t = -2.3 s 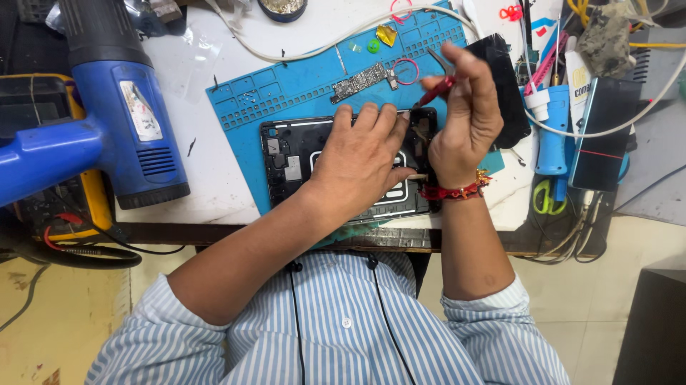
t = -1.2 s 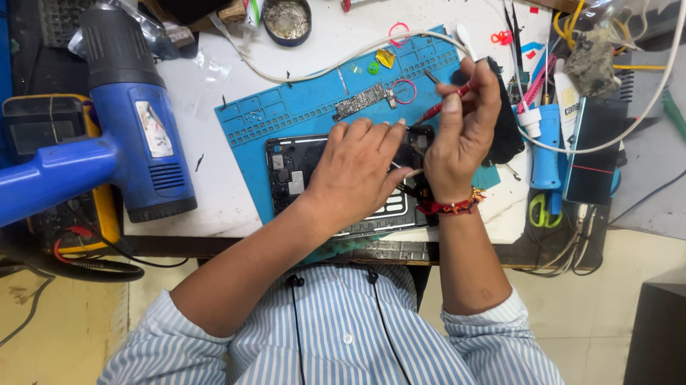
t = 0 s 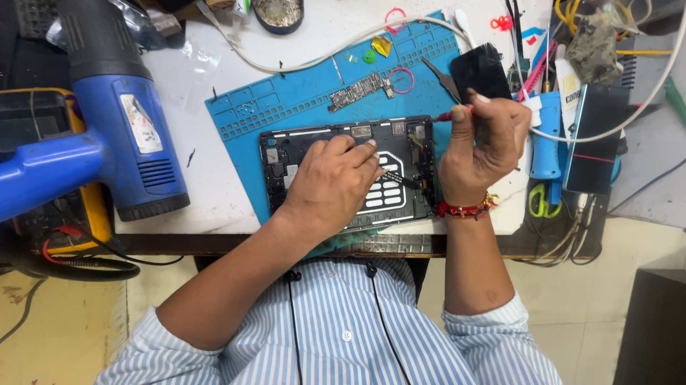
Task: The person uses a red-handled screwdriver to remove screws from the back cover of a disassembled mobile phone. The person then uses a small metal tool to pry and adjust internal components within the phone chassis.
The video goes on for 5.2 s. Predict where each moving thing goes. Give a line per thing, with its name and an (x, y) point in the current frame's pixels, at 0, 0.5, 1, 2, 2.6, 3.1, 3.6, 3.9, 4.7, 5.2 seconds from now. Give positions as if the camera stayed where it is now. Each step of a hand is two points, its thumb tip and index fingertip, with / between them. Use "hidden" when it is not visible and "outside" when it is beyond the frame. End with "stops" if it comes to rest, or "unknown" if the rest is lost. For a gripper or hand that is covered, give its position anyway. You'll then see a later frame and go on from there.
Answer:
red-handled screwdriver: (452, 114) (450, 105) (458, 101) (455, 105) (458, 104) (458, 106) (464, 138) (486, 157) (474, 142) (459, 146)
left hand: (381, 176)/(375, 163) (379, 175)/(373, 160) (274, 134)/(279, 98) (387, 192)/(380, 156) (388, 192)/(381, 156) (387, 193)/(380, 157) (396, 188)/(390, 155) (394, 190)/(386, 164) (371, 182)/(364, 174) (369, 181)/(363, 172)
right hand: (458, 109)/(472, 99) (460, 103)/(467, 85) (475, 98)/(487, 76) (475, 96)/(490, 69) (476, 102)/(495, 72) (477, 100)/(495, 75) (484, 140)/(519, 117) (497, 160)/(533, 142) (485, 144)/(517, 130) (461, 139)/(478, 131)

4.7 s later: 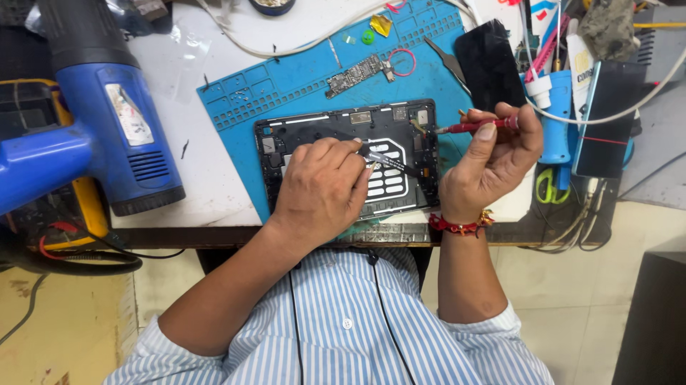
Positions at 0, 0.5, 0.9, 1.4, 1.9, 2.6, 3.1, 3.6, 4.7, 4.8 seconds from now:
red-handled screwdriver: (476, 126) (459, 131) (456, 115) (452, 117) (455, 117) (456, 120) (467, 121) (476, 155) (446, 165) (443, 169)
left hand: (366, 172)/(358, 164) (365, 171)/(358, 161) (282, 123)/(276, 117) (248, 110)/(243, 79) (385, 186)/(382, 144) (386, 186)/(383, 146) (387, 185)/(382, 144) (388, 185)/(385, 161) stops
right hand: (487, 129)/(522, 113) (462, 124)/(480, 115) (472, 109)/(483, 85) (462, 111)/(469, 93) (474, 112)/(488, 87) (474, 116)/(490, 92) (486, 120)/(522, 99) (484, 159)/(517, 144) (448, 167)/(469, 164) (442, 165)/(461, 163)

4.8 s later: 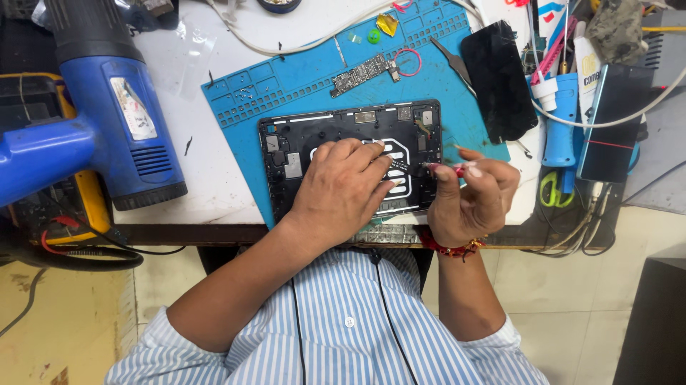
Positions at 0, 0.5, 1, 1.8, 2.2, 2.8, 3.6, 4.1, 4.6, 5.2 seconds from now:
red-handled screwdriver: (448, 169) (445, 152) (442, 155) (448, 152) (452, 153) (468, 161) (484, 148) (467, 150) (461, 145) (470, 137)
left hand: (391, 187)/(388, 158) (390, 187)/(387, 158) (392, 187)/(389, 159) (393, 187)/(390, 159) (393, 186)/(389, 158) (398, 191)/(394, 154) (395, 183)/(383, 172) (394, 183)/(383, 170) (302, 127)/(302, 125) (324, 140)/(306, 97)
right hand: (446, 165)/(466, 163) (462, 157)/(475, 139) (458, 154)/(469, 133) (458, 158)/(473, 136) (462, 159)/(481, 136) (475, 161)/(511, 142) (494, 151)/(530, 139) (469, 144)/(487, 136) (476, 137)/(486, 125) (485, 139)/(495, 119)

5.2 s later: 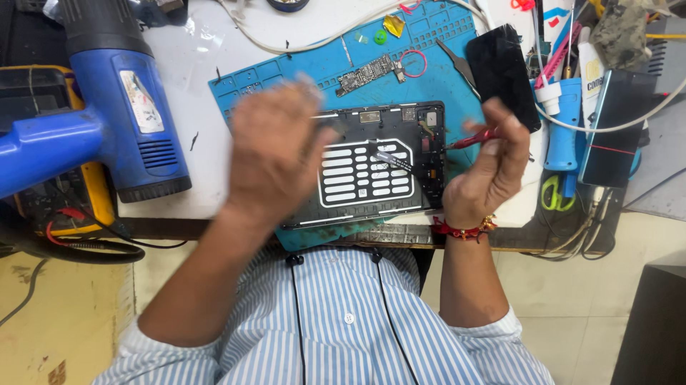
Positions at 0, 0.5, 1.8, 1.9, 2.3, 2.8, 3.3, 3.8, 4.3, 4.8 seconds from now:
red-handled screwdriver: (475, 139) (472, 139) (475, 142) (473, 144) (477, 162) (483, 167) (474, 170) (468, 170) (470, 157) (474, 156)
left hand: (330, 139)/(314, 96) (401, 196)/(396, 167) (401, 197)/(400, 167) (402, 197)/(399, 167) (413, 195)/(411, 165) (404, 211)/(401, 175) stops
right hand: (489, 141)/(500, 122) (492, 143)/(508, 123) (481, 143)/(505, 121) (489, 148)/(503, 125) (494, 168)/(533, 145) (495, 175)/(528, 162) (478, 173)/(503, 169) (481, 176)/(495, 167) (488, 154)/(499, 138) (487, 153)/(503, 135)

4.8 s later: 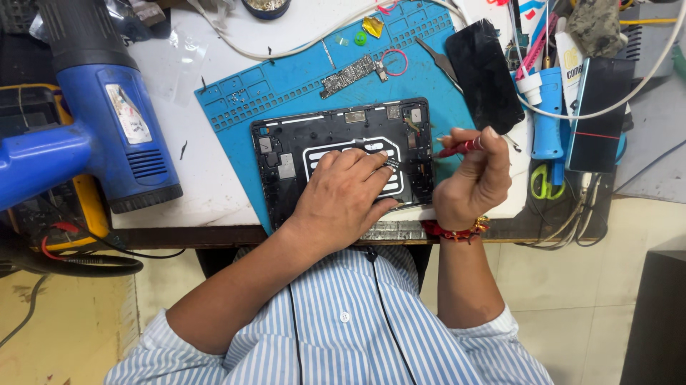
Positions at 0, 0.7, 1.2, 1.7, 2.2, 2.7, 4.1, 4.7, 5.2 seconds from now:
red-handled screwdriver: (460, 148) (459, 151) (459, 149) (460, 151) (471, 147) (471, 144) (454, 144) (464, 134) (461, 158)
left hand: (394, 206)/(388, 170) (394, 207)/(389, 170) (395, 206)/(389, 168) (394, 206)/(389, 169) (399, 203)/(393, 163) (394, 184)/(387, 176) (392, 185)/(384, 178) (398, 184)/(379, 180) (382, 179)/(376, 167)
right hand: (473, 145)/(487, 125) (475, 150)/(489, 129) (472, 148)/(490, 126) (474, 151)/(497, 130) (480, 146)/(517, 129) (486, 146)/(513, 131) (456, 144)/(479, 132) (474, 133)/(503, 113) (485, 160)/(523, 140)

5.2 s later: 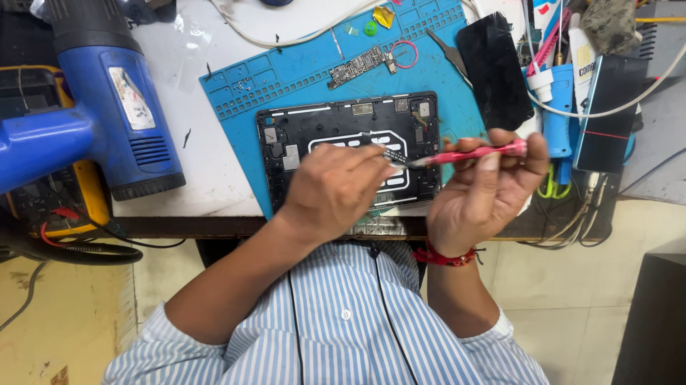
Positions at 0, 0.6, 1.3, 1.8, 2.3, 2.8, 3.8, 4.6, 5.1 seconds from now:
red-handled screwdriver: (468, 155) (489, 172) (447, 167) (437, 163) (416, 163) (417, 157) (416, 155) (421, 160) (429, 145)
black opened device chassis: (349, 154) (349, 154) (329, 147) (321, 152) stops
left hand: (388, 175)/(382, 163) (321, 149)/(287, 70) (336, 218)/(290, 95) (368, 223)/(358, 170) (389, 225)/(381, 194) (389, 225)/(382, 192) (389, 223)/(382, 194) (387, 198)/(382, 183) (388, 198)/(381, 180)
right hand: (493, 158)/(533, 139) (505, 177)/(543, 166) (454, 174)/(487, 160) (445, 169)/(478, 156) (420, 171)/(426, 163) (424, 152)/(433, 137) (423, 159)/(434, 143) (434, 162)/(446, 143) (431, 156)/(467, 130)

